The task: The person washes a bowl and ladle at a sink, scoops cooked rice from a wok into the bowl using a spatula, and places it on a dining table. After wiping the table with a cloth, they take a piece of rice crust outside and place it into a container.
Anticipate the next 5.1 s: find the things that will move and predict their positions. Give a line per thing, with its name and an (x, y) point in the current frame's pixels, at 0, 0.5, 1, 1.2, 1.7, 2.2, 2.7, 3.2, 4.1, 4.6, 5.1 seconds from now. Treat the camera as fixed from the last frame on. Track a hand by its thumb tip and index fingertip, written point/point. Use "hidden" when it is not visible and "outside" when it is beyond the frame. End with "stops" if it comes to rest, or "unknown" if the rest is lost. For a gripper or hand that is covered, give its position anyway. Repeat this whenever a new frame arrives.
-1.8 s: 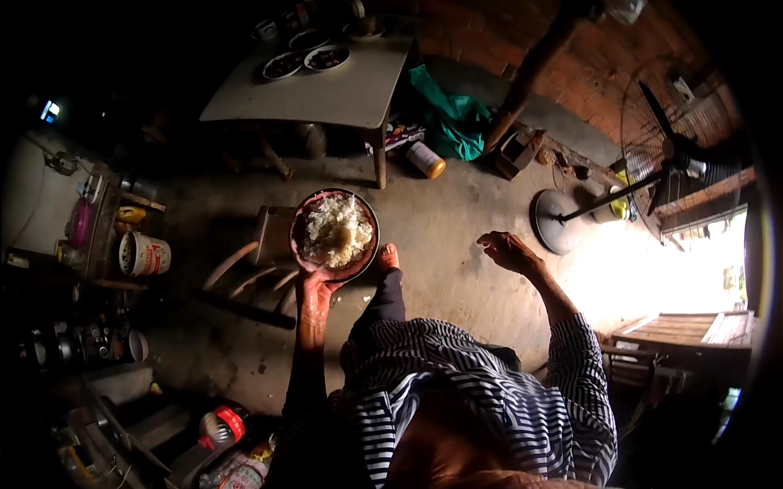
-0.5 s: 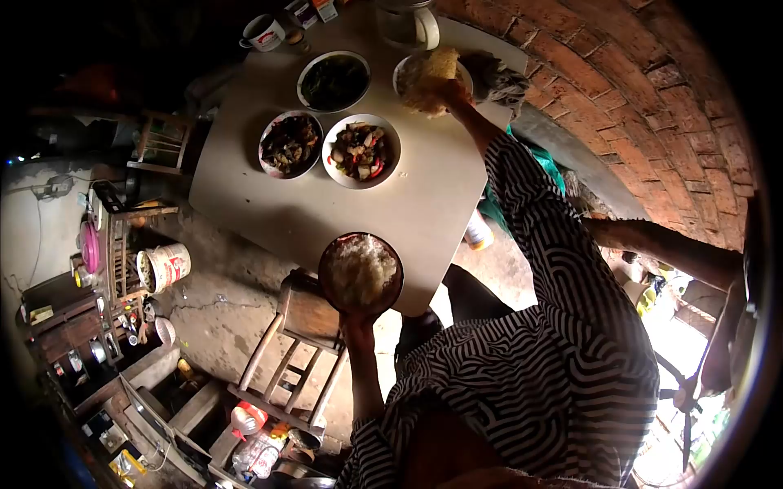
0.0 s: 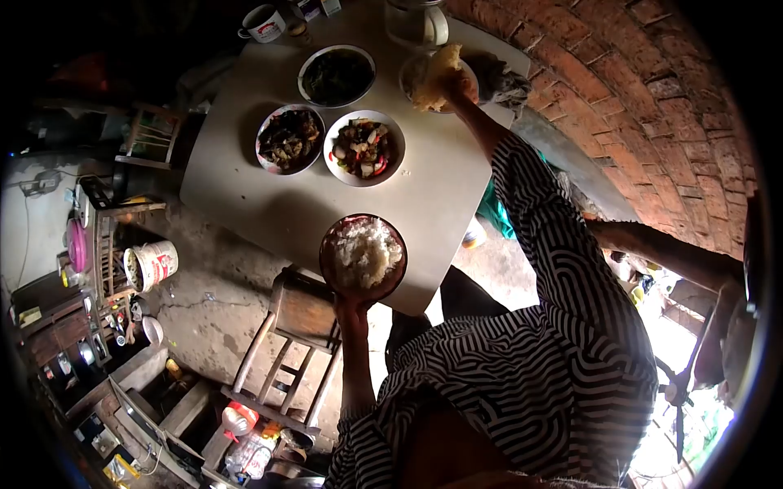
red patterned bowl of rice: (363, 257) (361, 255) (383, 233) (371, 235) (347, 238) (329, 213) stops
piece of golden rice crust: (436, 76) (486, 74) (465, 92) (456, 97) (444, 150) (427, 189) (311, 285) (278, 309) (404, 110) (419, 132) (386, 239)
grey wiping cloth: (498, 81) (498, 81) (498, 81) (498, 81) (498, 81) (498, 81) (498, 81) (498, 81) (498, 81) (479, 80) (468, 120)
left hand: (369, 294)/(358, 280) (359, 288)/(350, 270) (377, 262)/(366, 241) (367, 264)/(357, 244) (341, 269)/(328, 253) (333, 251)/(324, 236) (322, 291)/(320, 269) (284, 313)/(278, 289) (393, 99)/(398, 89) (408, 134)/(401, 118) (368, 238)/(373, 221)
right hand: (431, 83)/(447, 80) (489, 71)/(484, 73) (475, 91)/(466, 92) (464, 92)/(455, 93) (456, 162)/(445, 154) (438, 208)/(432, 190) (350, 287)/(336, 273) (298, 306)/(287, 294) (425, 80)/(424, 75) (479, 58)/(482, 49) (458, 126)/(461, 101)

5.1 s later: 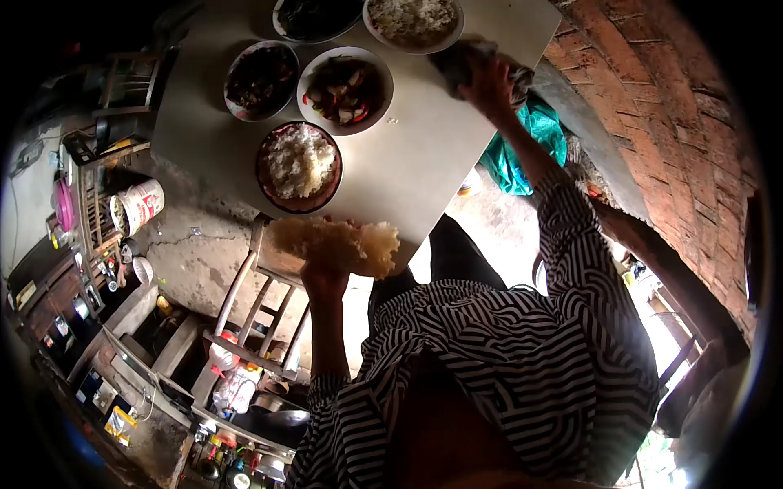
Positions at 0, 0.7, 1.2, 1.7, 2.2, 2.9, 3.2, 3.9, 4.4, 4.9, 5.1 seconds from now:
piece of golden rice crust: (333, 246) (284, 306) (283, 300) (282, 315) (286, 301) (325, 260) (300, 265) (256, 274) (212, 274) (173, 249) (168, 234)
grey wiping cloth: (478, 68) (418, 159) (384, 208) (344, 223) (373, 231) (537, 35) (506, 30) (377, 202) (291, 199) (240, 136) (218, 110)
left hand: (309, 246)/(319, 219) (274, 307)/(281, 300) (275, 295)/(272, 283) (271, 309)/(268, 297) (275, 305)/(279, 299) (314, 253)/(319, 253) (307, 238)/(312, 233) (250, 274)/(257, 264) (208, 275)/(210, 264) (169, 250)/(171, 244) (166, 235)/(167, 232)
right hand: (458, 86)/(467, 54) (336, 249)/(313, 233) (290, 300)/(272, 284) (277, 319)/(264, 305) (294, 313)/(288, 289) (546, 12)/(541, 8) (480, 44)/(486, 9) (286, 282)/(276, 248) (192, 273)/(192, 251) (144, 199)/(158, 179) (128, 158)/(140, 140)

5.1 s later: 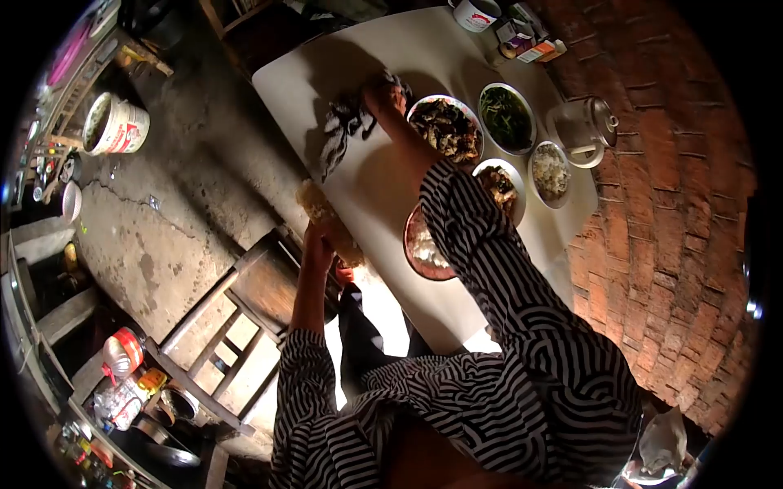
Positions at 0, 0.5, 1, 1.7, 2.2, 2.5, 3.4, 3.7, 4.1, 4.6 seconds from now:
piece of golden rice crust: (329, 224) (334, 209) (298, 216) (329, 432) outside outside outside outside outside outside
grey wiping cloth: (357, 117) (438, 57) (305, 76) (343, 410) outside outside outside outside outside outside
left hand: (326, 223)/(329, 221) (336, 217)/(336, 198) (297, 219)/(296, 201) (320, 431)/(320, 427) outside outside outside outside outside outside
right hand: (368, 80)/(389, 83) (439, 37)/(443, 26) (301, 90)/(290, 64) (344, 413)/(327, 397) outside outside outside outside outside outside

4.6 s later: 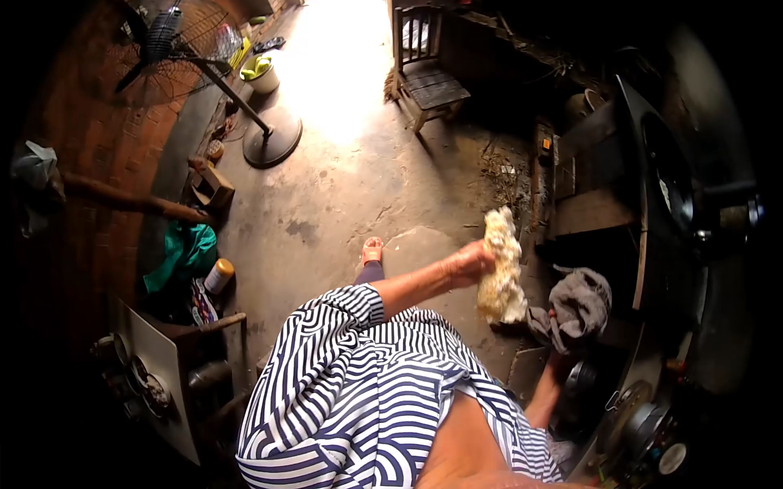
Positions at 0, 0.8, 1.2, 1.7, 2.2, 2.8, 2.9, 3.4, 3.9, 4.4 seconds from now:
piece of golden rice crust: (500, 267) (358, 99) (430, 211) (447, 205) (396, 242) (411, 192) (422, 188) (437, 165) (492, 124) (514, 128)
grey wiping cloth: (574, 309) (463, 92) (545, 247) (543, 249) (521, 246) (544, 221) (547, 220) (541, 206) (563, 188) (562, 181)
left hand: (496, 266)/(514, 245) (333, 67)/(342, 55) (430, 224)/(435, 205) (449, 226)/(451, 202) (405, 250)/(402, 225) (419, 192)/(418, 174) (431, 186)/(430, 169) (450, 160)/(450, 151) (506, 119)/(499, 115) (519, 121)/(514, 120)
right hand: (552, 295)/(541, 283) (475, 81)/(472, 78) (570, 251)/(561, 239) (566, 257)/(556, 244) (541, 244)/(533, 237) (561, 225)/(549, 212) (565, 225)/(551, 210) (561, 212)/(542, 200) (580, 200)/(563, 190) (581, 192)/(567, 185)

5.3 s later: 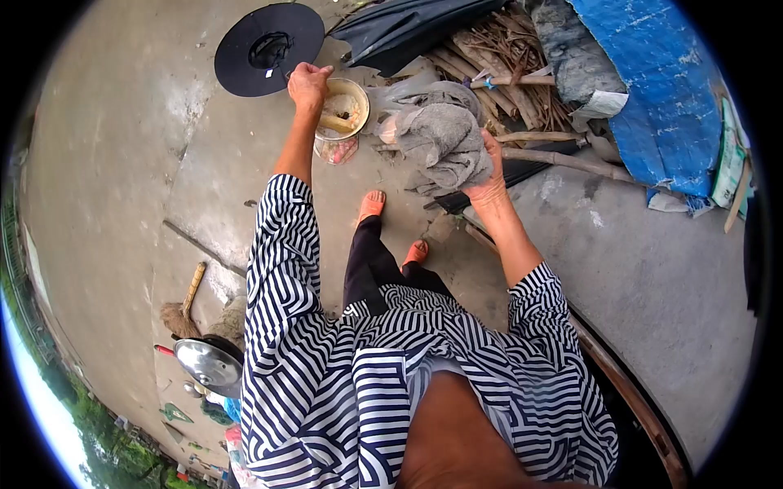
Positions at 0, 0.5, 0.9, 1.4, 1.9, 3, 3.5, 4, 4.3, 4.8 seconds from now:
grey wiping cloth: (437, 141) (409, 86) (439, 160) (494, 301) (567, 372) (618, 342) (640, 336) (653, 318) (662, 311) (668, 301)
left hand: (332, 76)/(321, 76) (416, 110)/(401, 87) (460, 131)/(442, 112) (495, 259)/(495, 267) (575, 368)/(566, 372) (625, 336)/(621, 342) (644, 333)/(641, 335) (655, 315)/(654, 319) (663, 308)/(663, 312) (671, 298)/(668, 301)
right hand: (480, 130)/(451, 121) (414, 86)/(412, 82) (439, 137)/(444, 128) (524, 317)/(518, 307) (574, 373)/(576, 371) (613, 372)/(615, 370) (642, 352)/(644, 350) (654, 336)/(655, 335) (658, 333)/(659, 331) (665, 321)/(666, 320)

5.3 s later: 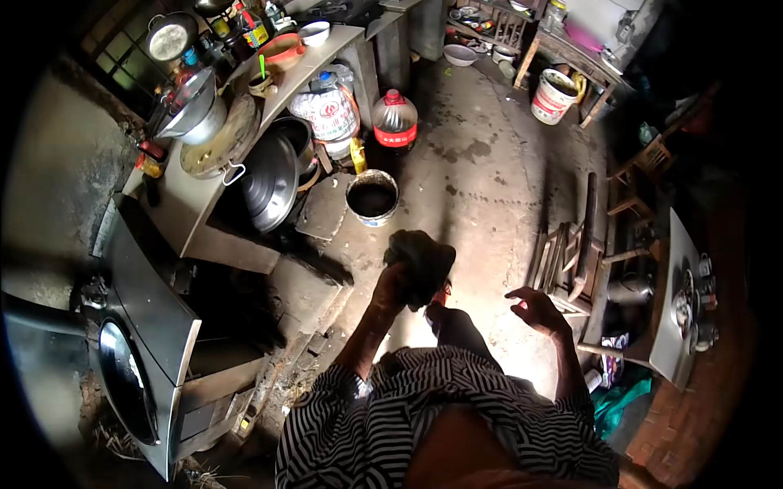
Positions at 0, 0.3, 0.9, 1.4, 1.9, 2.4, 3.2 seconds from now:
grey wiping cloth: (418, 267) (407, 170) (379, 54) (326, 53) (315, 53) (311, 40) hidden
left hand: (405, 265)/(415, 258) (388, 167)/(400, 164) (370, 51)/(382, 46) (316, 51)/(319, 51) (316, 48)/(315, 51) (338, 44)/(335, 48) (381, 29)/(375, 32)
right hand: (514, 308)/(510, 297) (535, 226)/(528, 216) (517, 104)/(513, 103) (519, 68)/(515, 67) (508, 34)/(505, 36) (481, 7)/(479, 9) outside

